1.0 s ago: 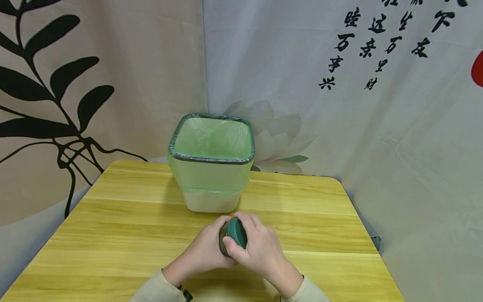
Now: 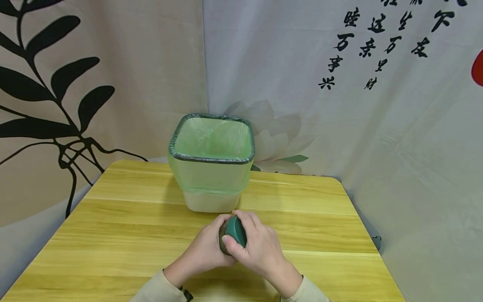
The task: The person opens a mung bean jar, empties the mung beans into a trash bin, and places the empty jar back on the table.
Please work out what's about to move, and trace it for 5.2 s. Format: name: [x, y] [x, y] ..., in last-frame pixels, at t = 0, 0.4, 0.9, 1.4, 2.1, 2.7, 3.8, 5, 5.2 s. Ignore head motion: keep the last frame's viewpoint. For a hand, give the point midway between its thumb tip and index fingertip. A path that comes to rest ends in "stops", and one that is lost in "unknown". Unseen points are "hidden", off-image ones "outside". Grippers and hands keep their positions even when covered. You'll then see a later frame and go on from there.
right hand: [225, 224] [226, 224] [225, 227] [229, 224] [228, 225] [233, 216] stops

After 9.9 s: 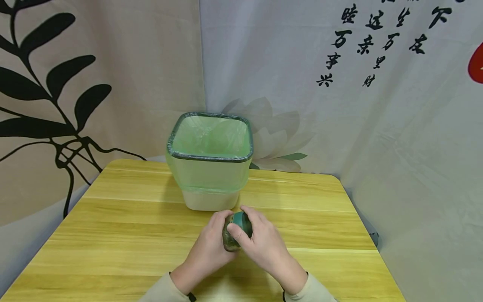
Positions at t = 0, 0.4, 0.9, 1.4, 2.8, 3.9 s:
clear jar of mung beans: [229, 235] [227, 235] [226, 234] [226, 235] [224, 233] [217, 231]
teal jar lid: [242, 224] [243, 224] [242, 224] [243, 225] [244, 224] [275, 208]
left hand: [229, 231] [229, 232] [232, 231] [234, 233] [230, 230] [219, 229]
right hand: [231, 215] [231, 216] [229, 217] [229, 217] [230, 216] [264, 200]

